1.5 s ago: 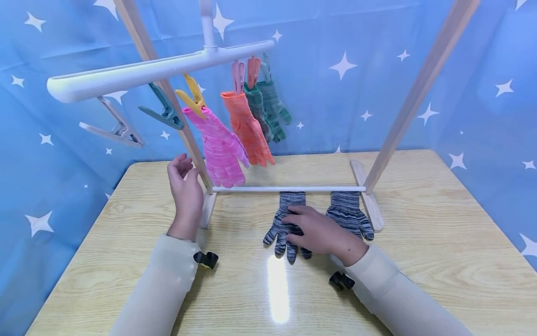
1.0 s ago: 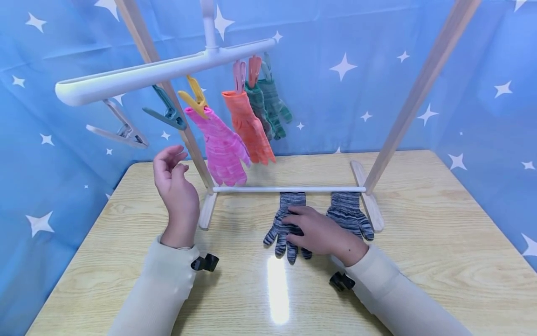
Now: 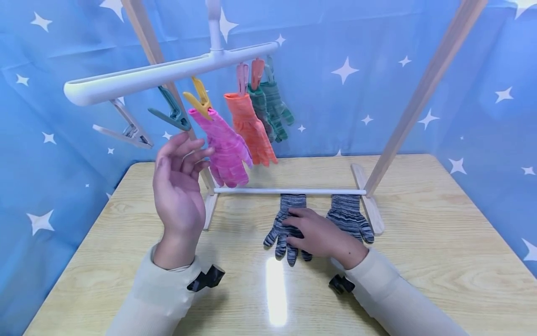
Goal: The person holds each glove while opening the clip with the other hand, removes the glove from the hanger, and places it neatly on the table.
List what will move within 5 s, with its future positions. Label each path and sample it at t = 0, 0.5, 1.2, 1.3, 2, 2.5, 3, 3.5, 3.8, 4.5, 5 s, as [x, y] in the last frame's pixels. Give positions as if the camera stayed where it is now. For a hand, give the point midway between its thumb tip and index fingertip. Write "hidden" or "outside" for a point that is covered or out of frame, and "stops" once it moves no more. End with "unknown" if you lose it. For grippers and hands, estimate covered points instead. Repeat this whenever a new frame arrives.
white plastic clip hanger: [190, 66] [190, 66] [190, 66] [190, 66] [190, 66] [190, 66] [187, 65] [194, 73] [204, 75] [200, 74] [199, 76]
left hand: [181, 145] [182, 144] [211, 141] [213, 141] [201, 136] [205, 128] [208, 127] [211, 126] [216, 126] [225, 129] [220, 125]

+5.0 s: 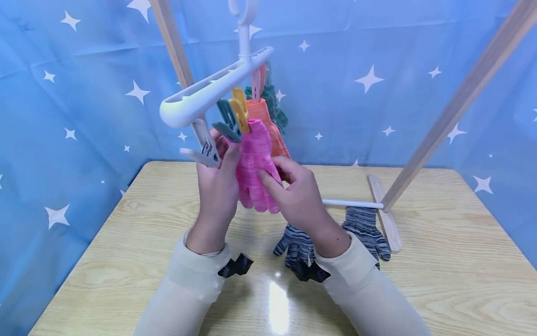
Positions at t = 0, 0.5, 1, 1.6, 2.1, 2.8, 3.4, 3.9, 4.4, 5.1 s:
pink knit glove: [256, 165] [256, 166] [257, 166] [257, 166] [257, 167] [257, 169] [257, 171] [258, 173] stops
white plastic clip hanger: [224, 82] [226, 85] [225, 85] [224, 82] [222, 82] [220, 84] [217, 85] [214, 86] stops
left hand: [242, 134] [249, 119] [250, 102] [249, 98] [246, 99] [244, 102] [242, 102] [237, 103] stops
right hand: [264, 170] [265, 171] [265, 173] [266, 173] [268, 173] [268, 175] [268, 175] [270, 178] [273, 178] [275, 179]

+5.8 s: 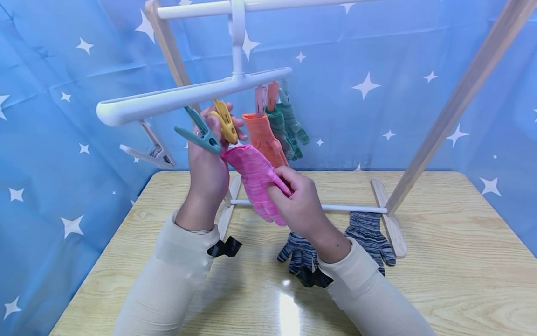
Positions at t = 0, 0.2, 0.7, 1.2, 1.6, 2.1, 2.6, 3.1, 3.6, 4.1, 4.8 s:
pink knit glove: [257, 180] [257, 180] [257, 181] [256, 181] [256, 182] [254, 185] [255, 191] [254, 198] [255, 205] [257, 213] [257, 223]
left hand: [232, 109] [231, 108] [238, 118] [241, 135] [243, 149] [249, 162] [253, 168] [256, 172] [261, 176] [265, 183] [268, 198]
right hand: [274, 185] [274, 185] [274, 186] [272, 186] [271, 186] [269, 188] [270, 191] [269, 194] [269, 195] [271, 201] [269, 207]

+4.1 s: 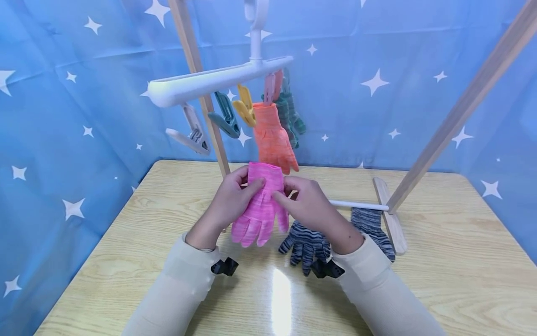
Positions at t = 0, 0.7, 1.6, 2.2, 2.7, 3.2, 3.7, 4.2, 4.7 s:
pink knit glove: [262, 204] [260, 214] [257, 219] [255, 222] [257, 224] [256, 224] [257, 225] [256, 228] [257, 231]
left hand: [271, 175] [272, 190] [269, 196] [266, 200] [268, 202] [263, 204] stops
right hand: [276, 193] [274, 200] [274, 209] [291, 198] [386, 174] [430, 169] [416, 176] [402, 190] [394, 197]

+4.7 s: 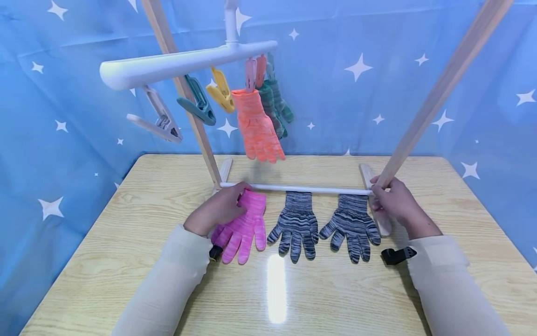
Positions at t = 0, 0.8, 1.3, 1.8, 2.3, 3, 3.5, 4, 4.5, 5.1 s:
left hand: [254, 198] [253, 198] [260, 205] [261, 206] [261, 201] [260, 201] [259, 201] [259, 199] [256, 159] [248, 136]
right hand: [379, 184] [378, 185] [378, 185] [379, 186] [379, 186] [380, 186] [380, 187] [379, 187] [381, 185] [406, 172]

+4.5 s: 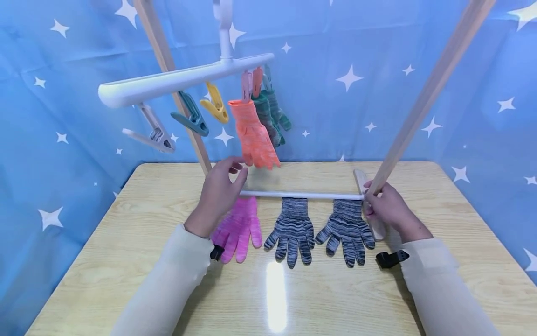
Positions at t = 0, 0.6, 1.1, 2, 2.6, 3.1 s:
left hand: [253, 166] [244, 144] [242, 127] [246, 111] stops
right hand: [374, 189] [397, 176] [363, 179] [318, 153] [304, 123] [288, 107]

